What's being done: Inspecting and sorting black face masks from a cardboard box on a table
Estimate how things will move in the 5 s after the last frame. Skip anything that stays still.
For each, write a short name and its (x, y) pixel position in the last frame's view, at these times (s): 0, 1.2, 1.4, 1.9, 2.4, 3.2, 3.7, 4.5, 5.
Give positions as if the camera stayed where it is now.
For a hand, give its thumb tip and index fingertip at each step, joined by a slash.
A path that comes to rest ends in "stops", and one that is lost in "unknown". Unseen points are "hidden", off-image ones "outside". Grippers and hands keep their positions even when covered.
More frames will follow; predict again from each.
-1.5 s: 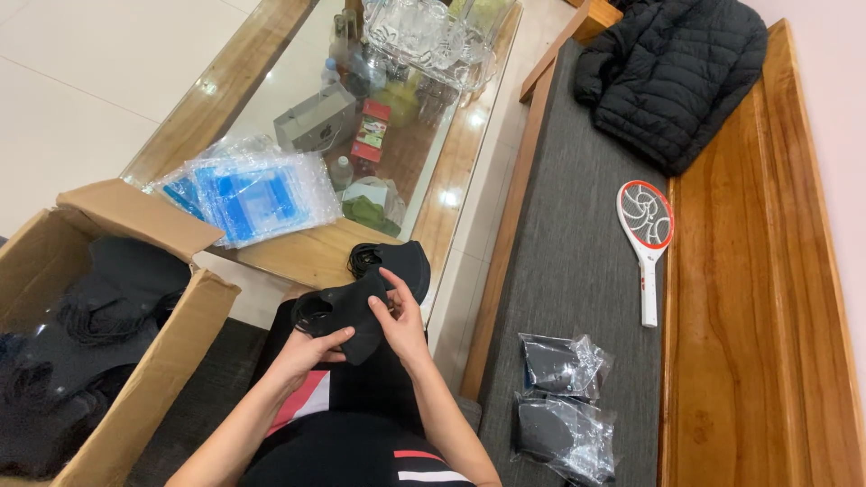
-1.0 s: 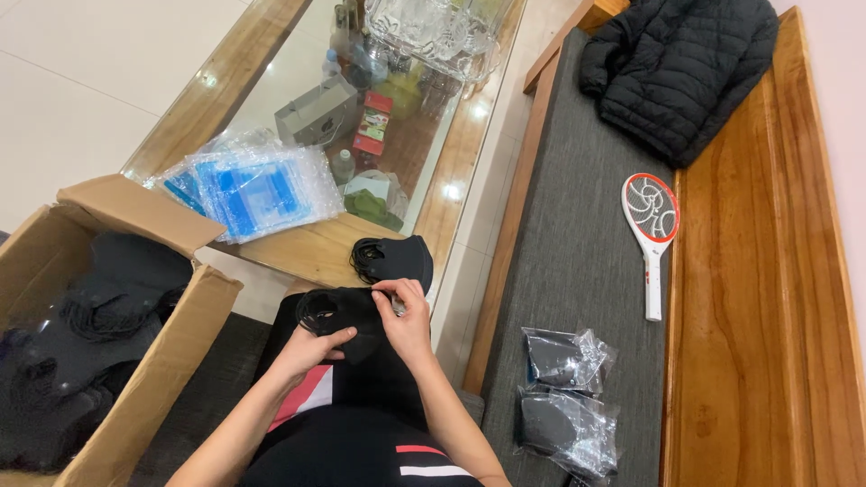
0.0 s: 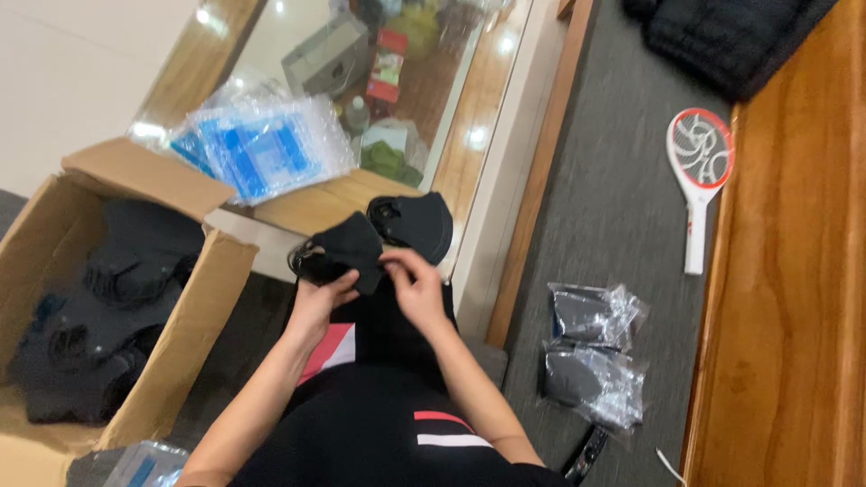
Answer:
stack of black face masks: (338, 256) (332, 256) (337, 256) (353, 265) (356, 278) (335, 260) stops
black face mask: (348, 250) (414, 220) (414, 220) (417, 222) (417, 222) (417, 222) hidden hidden hidden
black face mask: hidden hidden hidden (360, 263) (364, 279) (343, 256) (394, 222) (418, 220) (415, 221)
left hand: (361, 270)/(342, 258) (352, 266)/(339, 260) (355, 267)/(345, 261) (373, 275)/(356, 266) (372, 294)/(365, 283) (358, 271)/(346, 262) (343, 270)/(330, 265) stops
right hand: (388, 263)/(379, 256) (423, 241)/(435, 220) (423, 241)/(435, 220) (376, 262)/(386, 226) (386, 252)/(389, 236) (372, 272)/(370, 265) (412, 243)/(416, 239) (432, 242)/(447, 232) (423, 242)/(434, 225)

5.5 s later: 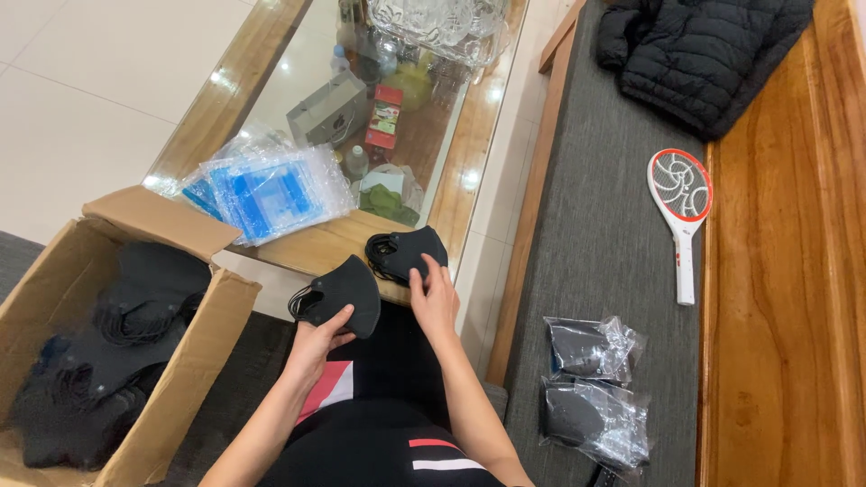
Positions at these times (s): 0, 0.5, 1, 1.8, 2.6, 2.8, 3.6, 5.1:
stack of black face masks: (340, 298) (355, 308) (352, 312) (335, 296) (316, 293) (322, 293) (333, 295) (338, 303)
black face mask: hidden (363, 305) (362, 312) (343, 290) (414, 255) stops
left hand: (355, 305)/(337, 298) (372, 322)/(360, 310) (372, 325)/(363, 314) (365, 311)/(351, 299) (336, 307)/(325, 315) (343, 306)/(332, 313) (353, 308)/(337, 299) (358, 307)/(349, 304)
right hand: (414, 270)/(423, 256) (387, 296)/(389, 268) (384, 287)/(388, 283) (370, 304)/(370, 296) (427, 274)/(431, 269) (429, 275)/(434, 270) (408, 278)/(417, 251) (373, 301)/(374, 289)

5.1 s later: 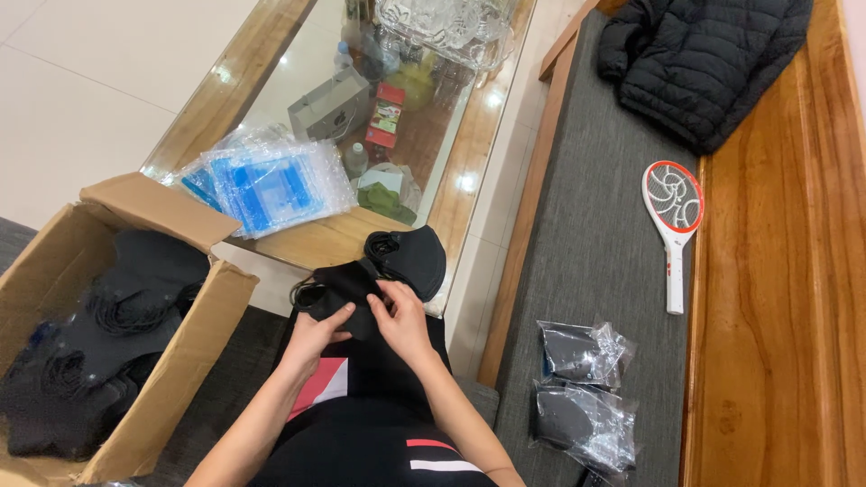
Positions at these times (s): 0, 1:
stack of black face masks: (336, 298) (317, 290)
black face mask: (346, 291) (407, 252)
left hand: (356, 303)/(347, 299) (333, 303)/(293, 316)
right hand: (371, 296)/(373, 285) (421, 273)/(425, 266)

